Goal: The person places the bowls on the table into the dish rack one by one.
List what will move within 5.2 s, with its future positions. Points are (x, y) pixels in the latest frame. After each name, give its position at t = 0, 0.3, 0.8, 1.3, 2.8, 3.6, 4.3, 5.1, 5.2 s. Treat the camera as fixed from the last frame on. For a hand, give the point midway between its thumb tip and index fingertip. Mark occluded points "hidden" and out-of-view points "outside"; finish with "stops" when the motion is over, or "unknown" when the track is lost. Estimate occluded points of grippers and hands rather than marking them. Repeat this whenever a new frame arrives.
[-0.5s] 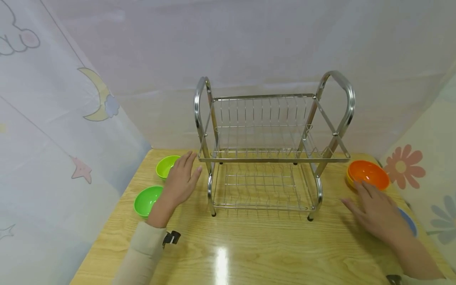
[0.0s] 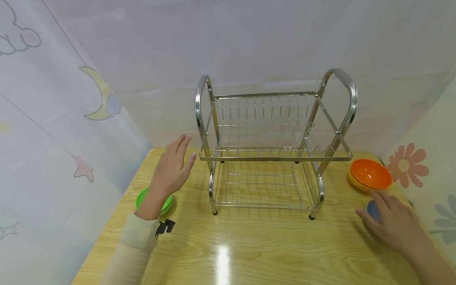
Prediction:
blue plastic bowl: (375, 211) (375, 211) (375, 211) (375, 211) (389, 218) (363, 202) (339, 194) (313, 198) (309, 200)
left hand: (197, 145) (192, 131) (194, 107) (208, 86) (217, 83) (217, 82) unknown
right hand: (371, 201) (376, 206) (387, 213) (396, 218) (399, 220) (373, 210) (349, 203) (319, 200) (314, 200)

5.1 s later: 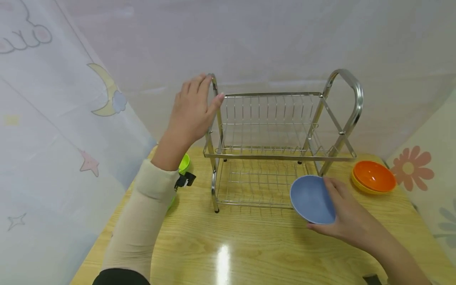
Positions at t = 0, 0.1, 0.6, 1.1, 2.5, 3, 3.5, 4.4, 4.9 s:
blue plastic bowl: (313, 199) (309, 200) (292, 200) (280, 200) (261, 208) (261, 210) (260, 198) (275, 199) (274, 199)
left hand: (221, 84) (221, 89) (240, 145) (265, 197) (261, 208) (261, 209) (259, 202) (274, 202) (269, 199)
right hand: (321, 201) (316, 201) (298, 201) (287, 202) (269, 212) (269, 213) (281, 187) (288, 181) (287, 182)

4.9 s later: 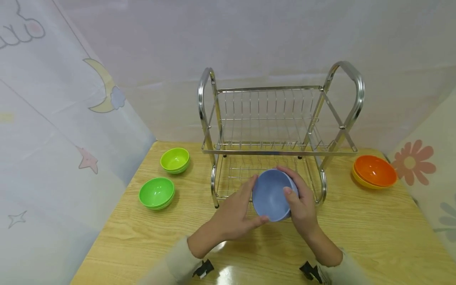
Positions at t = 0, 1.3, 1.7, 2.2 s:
blue plastic bowl: (274, 195) (248, 180) (243, 179) (242, 179)
left hand: (270, 195) (220, 89) (225, 76) (225, 69)
right hand: (287, 178) (251, 165) (244, 164) (242, 165)

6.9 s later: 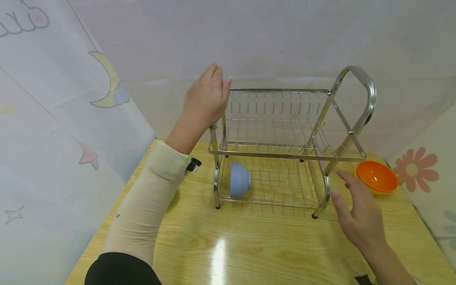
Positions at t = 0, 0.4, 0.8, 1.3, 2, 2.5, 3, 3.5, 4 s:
right hand: (341, 181) (369, 179) (389, 176) (393, 174) (388, 174) (386, 176) (386, 177) (388, 175) (392, 171)

